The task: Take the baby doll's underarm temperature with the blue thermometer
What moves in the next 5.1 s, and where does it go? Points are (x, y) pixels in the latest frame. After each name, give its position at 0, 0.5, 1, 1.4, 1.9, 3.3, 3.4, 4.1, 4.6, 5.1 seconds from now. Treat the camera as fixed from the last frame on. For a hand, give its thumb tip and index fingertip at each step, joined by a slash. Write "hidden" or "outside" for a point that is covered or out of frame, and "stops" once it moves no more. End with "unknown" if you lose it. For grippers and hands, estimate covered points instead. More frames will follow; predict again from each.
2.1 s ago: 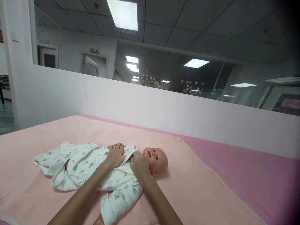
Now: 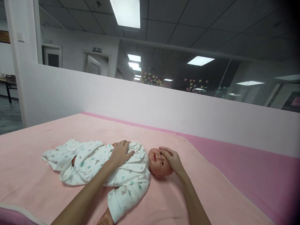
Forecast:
left hand: (133, 151)/(131, 143) (133, 150)/(132, 144) (133, 151)/(132, 143) (133, 150)/(132, 143) (133, 150)/(132, 143) (133, 150)/(132, 143) (133, 150)/(132, 143) (136, 159)/(134, 155) (134, 147)/(133, 151) (133, 146)/(133, 149)
right hand: (162, 150)/(160, 147) (163, 149)/(167, 140) (162, 151)/(160, 148) (163, 150)/(161, 146) (163, 149)/(169, 140) (163, 149)/(162, 145) (164, 149)/(163, 144) (155, 156)/(152, 150) (137, 159)/(132, 157) (135, 160)/(131, 154)

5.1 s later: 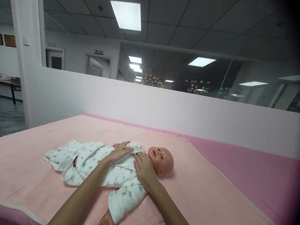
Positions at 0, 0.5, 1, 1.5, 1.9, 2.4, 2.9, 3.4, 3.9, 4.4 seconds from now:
blue thermometer: hidden hidden hidden hidden (145, 158) (154, 161) (158, 146) (139, 166) (142, 172) (148, 168)
left hand: (134, 148)/(134, 150) (134, 148)/(134, 151) (134, 148)/(134, 151) (134, 151)/(134, 154) (135, 156)/(135, 156) stops
right hand: (136, 161)/(132, 155) (138, 161)/(135, 156) (137, 160)/(132, 155) (148, 157)/(145, 153) (143, 157)/(141, 153) (158, 152)/(160, 159) (166, 143)/(168, 154) (146, 153)/(152, 160) (145, 156)/(152, 162) (153, 151)/(161, 161)

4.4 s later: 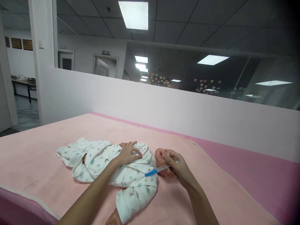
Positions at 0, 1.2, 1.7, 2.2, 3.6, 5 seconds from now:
blue thermometer: (157, 171) (203, 155) (156, 177) (162, 181) hidden hidden
left hand: (142, 157)/(142, 157) (141, 157)/(142, 157) (142, 157)/(141, 157) (142, 157)/(141, 157) (144, 161)/(144, 158) (145, 156)/(148, 158)
right hand: (162, 154)/(170, 164) (184, 140)/(193, 154) (169, 158)/(181, 168) (167, 161)/(179, 174) (149, 161)/(149, 165) (149, 159)/(147, 160)

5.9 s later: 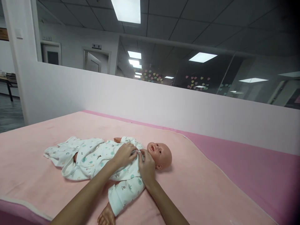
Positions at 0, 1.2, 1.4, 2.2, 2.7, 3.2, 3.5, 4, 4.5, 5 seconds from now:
left hand: (137, 152)/(139, 154) (136, 149)/(140, 151) (136, 150)/(138, 141) (126, 155)/(130, 152) (126, 155)/(129, 154) (124, 155)/(129, 156) (123, 153)/(129, 154) (124, 152)/(129, 152) (123, 152)/(128, 154) (128, 152)/(131, 153)

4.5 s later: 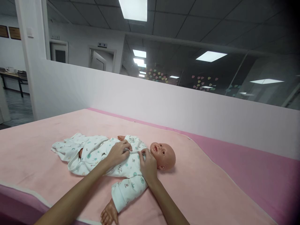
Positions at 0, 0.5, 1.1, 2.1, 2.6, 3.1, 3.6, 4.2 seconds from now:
left hand: (127, 151)/(131, 152) (131, 151)/(134, 152) (115, 160)/(122, 152) (117, 152)/(119, 153) (117, 151)/(119, 150) (118, 156)/(119, 155) (119, 149)/(118, 152) (119, 155)/(118, 153)

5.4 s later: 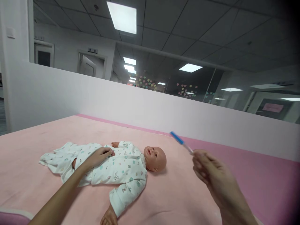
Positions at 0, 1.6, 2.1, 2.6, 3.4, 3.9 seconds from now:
blue thermometer: (182, 142) (161, 190) (157, 187) (154, 185) (153, 180) hidden
right hand: (193, 152)/(191, 159) (172, 200)/(168, 194) unknown

